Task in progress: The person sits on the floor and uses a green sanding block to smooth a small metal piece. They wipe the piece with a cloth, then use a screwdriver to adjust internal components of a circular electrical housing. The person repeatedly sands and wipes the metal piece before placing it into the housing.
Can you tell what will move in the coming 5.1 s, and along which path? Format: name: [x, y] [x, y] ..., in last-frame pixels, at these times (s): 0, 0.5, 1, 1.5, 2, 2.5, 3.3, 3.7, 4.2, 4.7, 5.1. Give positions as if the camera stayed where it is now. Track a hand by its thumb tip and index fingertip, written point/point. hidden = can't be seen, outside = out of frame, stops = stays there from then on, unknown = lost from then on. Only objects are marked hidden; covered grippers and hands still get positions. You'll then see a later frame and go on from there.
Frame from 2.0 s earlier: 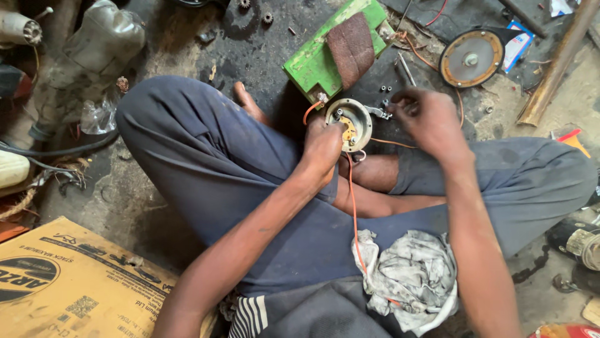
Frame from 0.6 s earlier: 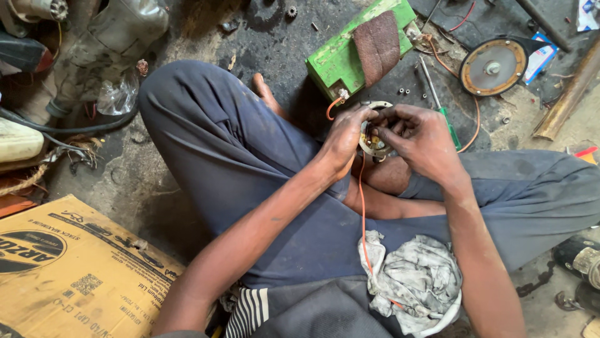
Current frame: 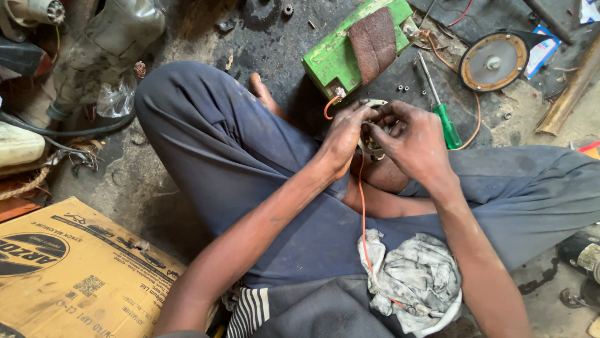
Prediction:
round metal horn housing: [375, 128] [376, 128] [377, 128] [380, 128] [389, 133] [387, 132] [381, 131] [365, 129] [362, 124] [363, 123] [367, 123]
small flat metal strip: hidden hidden hidden hidden hidden hidden hidden hidden hidden [407, 87] [433, 91]
left hand: [369, 111]/[382, 110] [370, 110]/[382, 110] [372, 110]/[385, 109] [374, 119]/[388, 107] [384, 141]/[400, 114] [383, 139]/[395, 114] [377, 138]/[385, 110] [361, 132]/[371, 119] [360, 121]/[365, 122] [361, 119]/[364, 120] [366, 116]/[372, 115]
right hand: [375, 127]/[379, 115] [384, 126]/[381, 118] [380, 128]/[379, 120] [389, 123]/[388, 115] [424, 104]/[422, 102] [426, 102]/[423, 99] [448, 92]/[444, 91] [412, 110]/[413, 96] [394, 113]/[390, 99] [410, 99]/[406, 84] [433, 94]/[421, 82]

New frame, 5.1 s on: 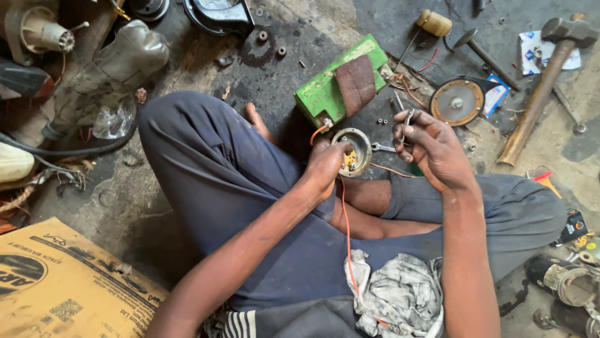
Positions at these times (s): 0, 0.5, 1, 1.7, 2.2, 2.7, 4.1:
round metal horn housing: [351, 152] [354, 154] [359, 153] [364, 153] stops
small flat metal strip: [407, 126] [401, 127] [399, 133] [360, 158] [360, 154] [362, 153] [378, 151]
left hand: [349, 146]/[355, 145] [352, 146]/[358, 146] [357, 139]/[364, 144] [360, 141]/[371, 135] [359, 146]/[373, 136] [361, 148]/[375, 133] [355, 137]/[369, 135]
right hand: [407, 128]/[396, 118] [414, 132]/[393, 121] [403, 133]/[392, 136] [367, 157]/[364, 139] [366, 155]/[365, 139] [367, 154]/[372, 144] [384, 148]/[386, 133]

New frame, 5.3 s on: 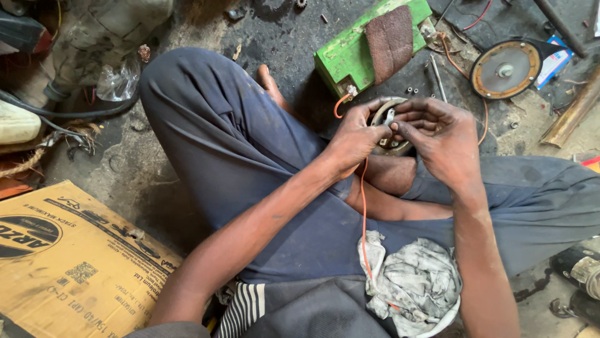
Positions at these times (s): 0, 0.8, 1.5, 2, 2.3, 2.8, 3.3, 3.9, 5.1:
round metal horn housing: [393, 127] [404, 131] [408, 148] [413, 135] [404, 128] [396, 122] [397, 113] [391, 114] [400, 124]
green-handled screwdriver: [443, 97] [443, 97] [443, 97] [443, 97] [443, 97] [443, 97] [448, 104] [467, 177] [472, 184]
small flat metal strip: [388, 125] [398, 124] [400, 140] [405, 124] hidden hidden hidden hidden hidden
left hand: [398, 131]/[406, 107] [397, 138]/[417, 108] [399, 154]/[416, 106] [419, 160]/[412, 102] [389, 145]/[403, 106] [388, 138]/[392, 111] [405, 119]/[410, 119] [403, 119]/[406, 121] [413, 130]/[414, 133]
right hand: [398, 125]/[399, 112] [449, 104]/[448, 95] [412, 134]/[409, 126] [420, 117]/[418, 115] [412, 111]/[411, 112] [427, 104]/[410, 122] [446, 126]/[460, 111] [466, 198]/[480, 171] [476, 204]/[487, 181]

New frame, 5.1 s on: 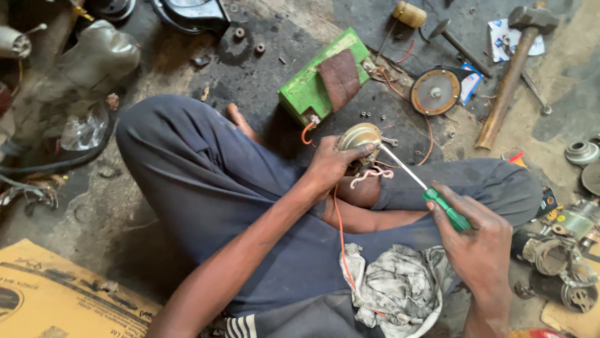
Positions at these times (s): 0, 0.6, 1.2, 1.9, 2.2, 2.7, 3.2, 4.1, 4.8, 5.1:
round metal horn housing: [360, 144] [362, 144] [361, 146] [395, 180] [403, 202] [392, 186] [403, 209] [398, 199] [368, 143] [379, 158]
green-handled screwdriver: [425, 188] [424, 194] [425, 195] [433, 241] [439, 262] [440, 252] [441, 270] [437, 271] [421, 175] [398, 143]
left hand: [371, 148]/[372, 150] [372, 148]/[374, 150] [374, 155]/[372, 152] [393, 210]/[395, 166] [382, 225]/[408, 185] [385, 212]/[397, 169] [381, 228]/[407, 190] [383, 221]/[402, 182] [370, 157]/[378, 138] [370, 184]/[394, 155]
right hand: [433, 205]/[438, 184] [430, 208]/[433, 190] [436, 216]/[440, 194] [432, 257]/[435, 251] [455, 283]/[436, 265] [445, 263]/[452, 247] [447, 279]/[442, 273] [443, 260]/[418, 267] [419, 179]/[407, 178] [413, 152]/[386, 148]

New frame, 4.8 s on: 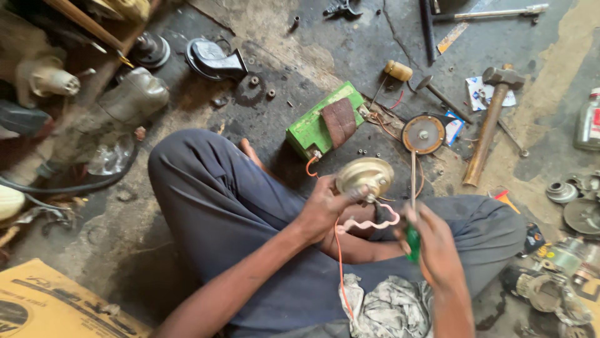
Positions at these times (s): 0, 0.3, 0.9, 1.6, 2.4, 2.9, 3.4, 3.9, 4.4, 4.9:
round metal horn housing: [365, 178] [375, 192] [376, 197] [362, 190] [344, 189] [345, 188] [345, 180] [349, 178] stops
green-handled screwdriver: [413, 208] [392, 179] [397, 183] [400, 186] [406, 162] [397, 153] stops
small flat metal strip: hidden [376, 186] [383, 193] [366, 193] [349, 193] [349, 197] hidden hidden hidden hidden
left hand: [366, 191]/[373, 174] [367, 215]/[388, 190] [376, 226]/[374, 167] [365, 183]/[365, 167] [349, 182]/[361, 178] [355, 189]/[355, 176] [351, 183]/[343, 170] [352, 183]/[342, 166] [354, 189]/[345, 164] [352, 188]/[346, 164]
right hand: [412, 213]/[402, 212] [406, 188]/[381, 183] [411, 198]/[380, 181] [379, 207]/[384, 186] [399, 169]/[404, 159] [382, 170]/[384, 165] [382, 171]/[380, 167] [364, 179]/[363, 174] stops

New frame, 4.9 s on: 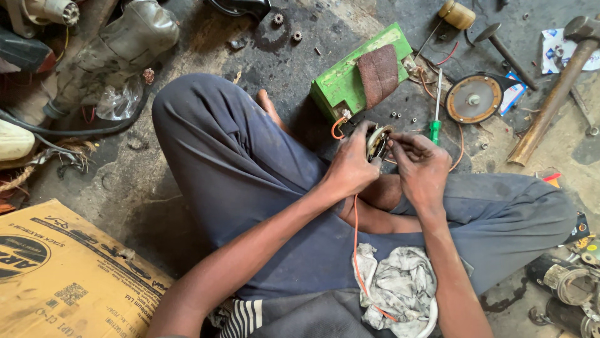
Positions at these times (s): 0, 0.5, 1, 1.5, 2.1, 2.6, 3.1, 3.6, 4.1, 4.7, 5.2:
round metal horn housing: [378, 143] [383, 143] [373, 146] [383, 151] [372, 149] [376, 146] [379, 145] [380, 145] [384, 144] [392, 148] [381, 146]
left hand: [378, 155]/[375, 127] [376, 161]/[380, 127] [372, 155]/[373, 127] [369, 165]/[383, 132] [383, 152]/[379, 138] [381, 149]/[376, 134] [379, 153]/[376, 133] [380, 154]/[376, 133] [378, 157]/[380, 131] [381, 164]/[387, 132] [384, 153]/[380, 135]
right hand: [393, 143]/[393, 136] [394, 140]/[392, 137] [392, 148]/[395, 139] [389, 145]/[378, 153] [404, 150]/[410, 151] [397, 152]/[395, 140] [395, 150]/[397, 138] [395, 148]/[396, 141] [396, 144]/[392, 143] [402, 147]/[402, 151] [402, 151]/[403, 144]

